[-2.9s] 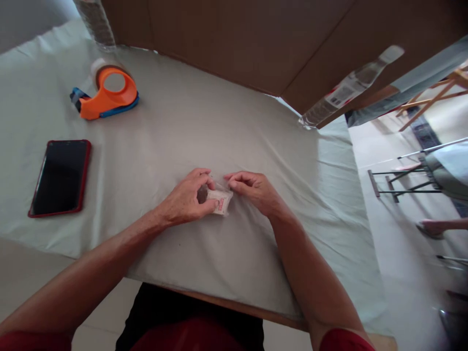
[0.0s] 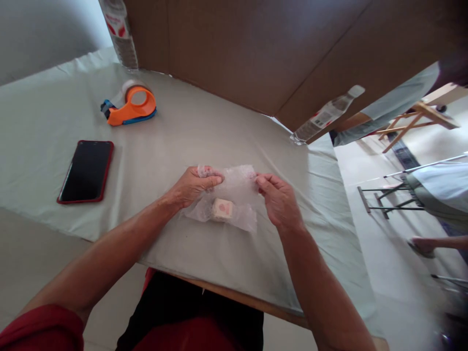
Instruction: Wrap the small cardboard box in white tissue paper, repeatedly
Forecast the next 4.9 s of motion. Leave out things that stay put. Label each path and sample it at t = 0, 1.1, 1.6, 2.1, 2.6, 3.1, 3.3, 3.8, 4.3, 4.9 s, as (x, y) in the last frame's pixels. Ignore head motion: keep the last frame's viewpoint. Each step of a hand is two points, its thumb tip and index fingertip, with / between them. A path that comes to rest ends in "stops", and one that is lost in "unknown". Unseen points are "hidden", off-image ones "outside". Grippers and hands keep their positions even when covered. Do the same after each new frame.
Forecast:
left hand: (225, 178)/(220, 179) (226, 176)/(221, 173) (223, 176)/(223, 175) (223, 176)/(218, 180) (221, 172)/(215, 178) (218, 169)/(213, 173) (219, 169)/(213, 174) (216, 168)/(211, 172) (214, 168)/(210, 172) (204, 171)/(199, 176)
right hand: (258, 175)/(256, 180) (223, 161)/(225, 168) (223, 162)/(224, 169) (215, 157)/(223, 168) (218, 173)/(220, 173) (221, 158)/(221, 166) (221, 167)/(219, 168) (218, 163)/(221, 173) (215, 168)/(220, 173) (248, 174)/(250, 174)

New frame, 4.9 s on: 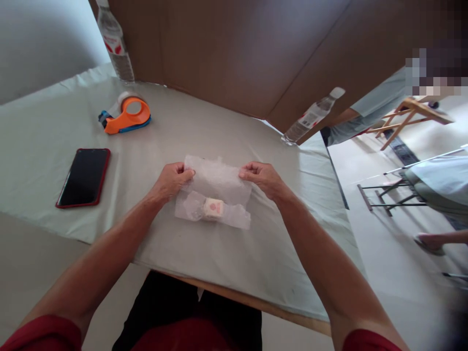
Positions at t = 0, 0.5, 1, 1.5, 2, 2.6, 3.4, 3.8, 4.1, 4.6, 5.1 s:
small cream cardboard box with red print: (214, 208) (214, 208) (214, 208) (255, 199) (267, 195) (288, 218) (278, 216) (229, 201) (211, 202) stops
white tissue paper sheet: (214, 192) (215, 195) (214, 210) (214, 210) (214, 210) (214, 205) (208, 201) stops
left hand: (195, 173)/(191, 177) (195, 175)/(188, 166) (192, 231)/(192, 224) (205, 238)/(203, 199) (204, 233)/(203, 204) (186, 184)/(189, 169) (185, 205)/(188, 195) (183, 202)/(187, 195) (183, 202)/(187, 195) (186, 212)/(186, 198) (190, 228)/(198, 226)
right hand: (238, 173)/(241, 173) (250, 174)/(249, 171) (240, 236)/(234, 239) (250, 209)/(253, 193) (255, 195)/(259, 181) (248, 186)/(247, 165) (273, 220)/(273, 205) (221, 207)/(220, 189) (210, 209)/(207, 187) (211, 207)/(208, 191) (216, 210)/(213, 191)

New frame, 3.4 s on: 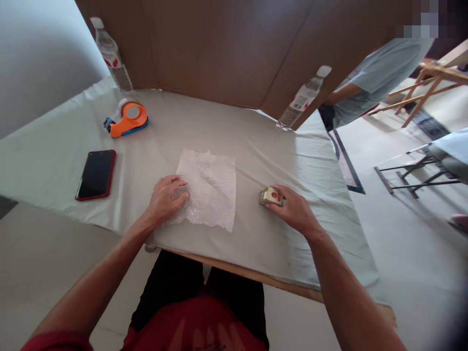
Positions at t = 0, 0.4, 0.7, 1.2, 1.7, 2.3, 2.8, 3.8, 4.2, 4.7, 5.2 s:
small cream cardboard box with red print: (271, 197) (218, 181) (206, 187) (205, 187) (205, 186) (206, 186) (209, 184) (206, 192) hidden hidden hidden
white tissue paper sheet: (205, 188) (205, 188) (205, 188) (205, 188) (205, 188) (206, 179) (208, 175) (207, 175) (205, 178) (200, 179) (199, 176)
left hand: (184, 192)/(186, 185) (182, 190)/(186, 185) (182, 191)/(186, 185) (184, 198)/(184, 186) (189, 212)/(196, 209) (197, 198)/(198, 200) (204, 183)/(205, 185) (206, 187)/(204, 190) (187, 186)/(187, 182) (178, 188)/(173, 182) (186, 187)/(179, 188)
right hand: (268, 202)/(268, 188) (214, 190)/(213, 174) (207, 195)/(204, 176) (208, 193)/(204, 179) (212, 196)/(209, 179) (213, 196)/(208, 181) (220, 189)/(218, 177) (207, 194)/(200, 190) (202, 197)/(199, 193) stops

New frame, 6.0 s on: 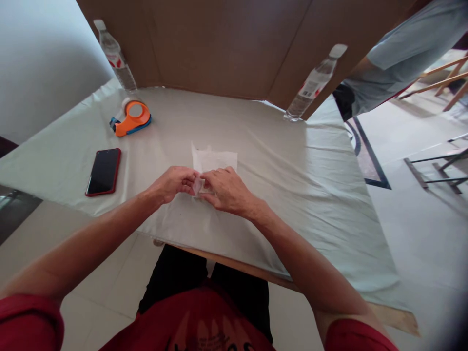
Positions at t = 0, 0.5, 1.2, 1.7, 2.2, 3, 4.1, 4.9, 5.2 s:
small cream cardboard box with red print: (199, 187) (210, 188) (212, 189) (213, 190) (209, 186) (206, 186) (204, 185) (203, 192) (205, 188)
white tissue paper sheet: (211, 169) (218, 178) (218, 176) (214, 173) (208, 167) (210, 172) (206, 174) (203, 192) (205, 183)
left hand: (195, 180)/(198, 179) (204, 188)/(208, 187) (204, 189)/(209, 188) (204, 191)/(210, 192) (204, 187)/(207, 178) (207, 186)/(206, 184) (207, 185)/(202, 166) (190, 196)/(204, 180) (199, 188)/(202, 182)
right hand: (203, 194)/(202, 182) (232, 193)/(240, 178) (224, 186)/(233, 165) (213, 176)/(228, 160) (207, 193)/(211, 166) (210, 165)/(214, 165) (202, 170)/(207, 169) (208, 198)/(205, 190) (208, 175)/(211, 179)

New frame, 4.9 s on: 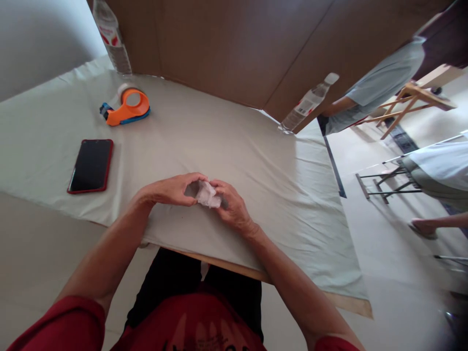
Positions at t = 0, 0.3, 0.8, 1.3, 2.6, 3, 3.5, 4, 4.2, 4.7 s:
small cream cardboard box with red print: (208, 196) (210, 191) (209, 190) (210, 186) (211, 186) (209, 191) stops
white tissue paper sheet: (208, 195) (211, 186) (210, 184) (210, 182) (210, 184) (208, 188) (208, 190) stops
left hand: (194, 199)/(209, 183) (205, 192)/(207, 184) (209, 186)/(213, 175) (212, 184)/(214, 178) (211, 185)/(213, 183) stops
right hand: (213, 202)/(210, 194) (214, 179)/(215, 182) (213, 177)/(216, 184) (209, 186)/(209, 181) (210, 190)/(211, 179) (210, 188)/(210, 184) (213, 174)/(210, 177) (212, 177)/(208, 182) (212, 178)/(207, 183) (211, 189)/(205, 186)

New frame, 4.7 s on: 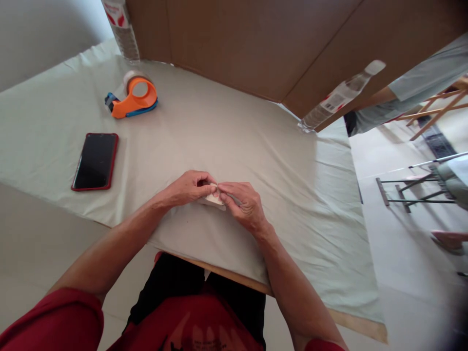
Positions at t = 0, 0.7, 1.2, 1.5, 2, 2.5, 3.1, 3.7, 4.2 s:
small cream cardboard box with red print: (216, 197) (213, 193) (214, 186) stops
white tissue paper sheet: (215, 198) (211, 194) (212, 187) stops
left hand: (217, 189)/(216, 193) (210, 188)/(214, 188) (203, 172)/(207, 167) (201, 173)/(207, 164) (205, 177)/(211, 163) (196, 171)/(205, 165) (196, 184)/(196, 167) (187, 220)/(183, 196) (203, 167)/(206, 163)
right hand: (220, 194)/(213, 190) (213, 201)/(212, 193) (218, 193)/(217, 181) (232, 186)/(234, 170) (210, 196)/(212, 180) (223, 191)/(230, 165) (232, 186)/(235, 171) (342, 241)/(345, 237) (268, 186)/(262, 183)

